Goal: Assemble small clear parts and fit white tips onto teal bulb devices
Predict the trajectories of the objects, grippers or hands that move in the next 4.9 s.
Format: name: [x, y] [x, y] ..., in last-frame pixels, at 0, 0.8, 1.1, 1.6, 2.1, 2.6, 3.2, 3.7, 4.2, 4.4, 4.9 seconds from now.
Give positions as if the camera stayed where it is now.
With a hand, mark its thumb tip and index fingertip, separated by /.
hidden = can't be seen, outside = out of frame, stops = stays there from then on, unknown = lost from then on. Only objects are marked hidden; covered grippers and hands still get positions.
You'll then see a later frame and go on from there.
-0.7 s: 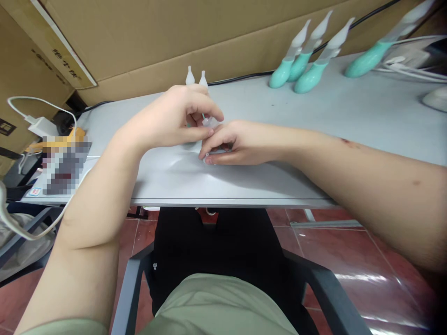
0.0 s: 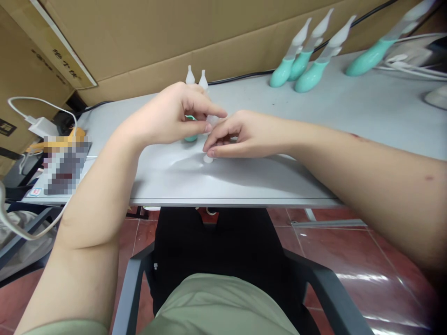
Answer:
clear plastic cylinder: [212, 121] [213, 104] [214, 95] stops
left hand: [214, 132]/[217, 126] [215, 108]/[225, 101] [217, 107]/[224, 95] [213, 108]/[227, 104] [214, 112]/[220, 107] [213, 110]/[220, 103] [218, 108]/[224, 112] [220, 103]/[218, 112] [223, 103]/[227, 110] [222, 105]/[227, 111] [223, 102]/[230, 110]
right hand: [203, 158]/[208, 160] [197, 114]/[221, 99] [203, 105]/[223, 96] [199, 104]/[221, 104] [201, 102]/[222, 108] [202, 98]/[221, 105] [201, 103]/[223, 110] [199, 99]/[222, 105] [202, 95]/[226, 108] [202, 101]/[226, 107] [203, 102]/[223, 102]

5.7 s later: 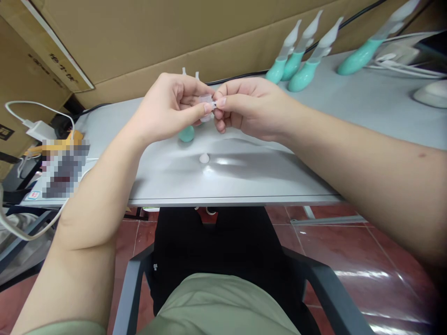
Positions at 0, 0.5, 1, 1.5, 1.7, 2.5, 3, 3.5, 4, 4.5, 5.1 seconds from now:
white nozzle tip: [204, 158] [204, 158] [204, 158] [204, 158] [204, 158] [204, 158] [213, 123] [208, 111] [206, 105] [207, 106] [212, 103]
clear plastic cylinder: [207, 104] [206, 107] [192, 137] [186, 145] stops
left hand: [221, 110]/[216, 112] [225, 113]/[217, 105] [189, 146]/[189, 145] [183, 153]/[185, 150] [186, 154]/[187, 148] [198, 146]/[191, 136] [213, 137]/[211, 117] [209, 121]/[211, 112] [215, 107]/[205, 112] [226, 111]/[203, 111] [234, 104]/[212, 104]
right hand: [199, 98]/[219, 109] [200, 93]/[224, 104] [204, 143]/[216, 132] [207, 151]/[207, 149] [204, 151]/[203, 149] [206, 164]/[202, 164] [196, 137]/[207, 126] [195, 111]/[210, 114] [192, 105]/[208, 97] [191, 118]/[207, 104] [194, 120]/[214, 101]

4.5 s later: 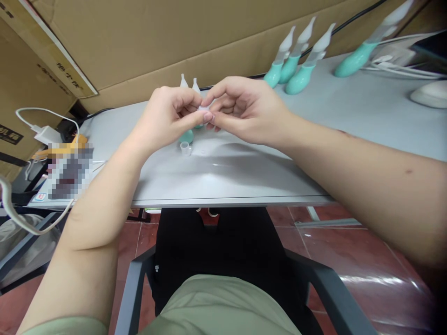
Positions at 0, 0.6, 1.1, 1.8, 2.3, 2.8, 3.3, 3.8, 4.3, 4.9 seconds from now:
white nozzle tip: [204, 111] [207, 109] [205, 104] [206, 99] [206, 101] [206, 100] [205, 104] [192, 132] [190, 148] [189, 163]
left hand: [223, 115]/[202, 115] [230, 109]/[210, 108] [224, 98]/[204, 109] [214, 105]/[203, 104] [216, 105]/[200, 108] [214, 103]/[204, 106] [218, 104]/[200, 107] [203, 135]/[197, 136] unknown
right hand: [189, 122]/[204, 108] [192, 124]/[211, 106] [190, 118]/[207, 99] [188, 109]/[211, 99] [190, 106]/[210, 101] [194, 105]/[208, 106] [188, 116]/[211, 105] [204, 143]/[204, 143] [204, 160]/[198, 163] [200, 136]/[207, 138]

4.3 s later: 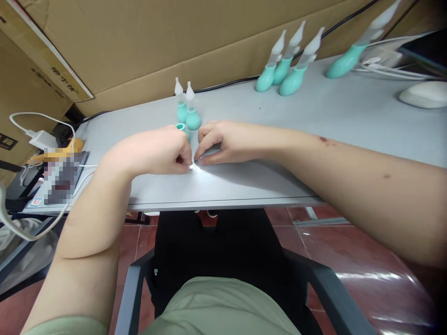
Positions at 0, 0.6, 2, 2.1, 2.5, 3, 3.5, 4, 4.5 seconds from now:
white nozzle tip: [186, 150] [185, 165] stops
white nozzle tip with clear collar: [190, 94] [190, 94] [193, 102] [195, 99] [197, 105] [191, 112] [195, 109] [195, 115] [194, 116]
teal bulb: [193, 120] [193, 120] [193, 120] [204, 122] [213, 120] [219, 114] [223, 114] [226, 122] [226, 124]
right hand: [200, 162]/[194, 165] [195, 139]/[202, 140] [199, 120]/[198, 115] [201, 117]/[197, 101] [199, 123]/[204, 122] [203, 121]/[203, 116] [207, 122]/[207, 121] [217, 130]/[215, 130] [219, 132]/[225, 131]

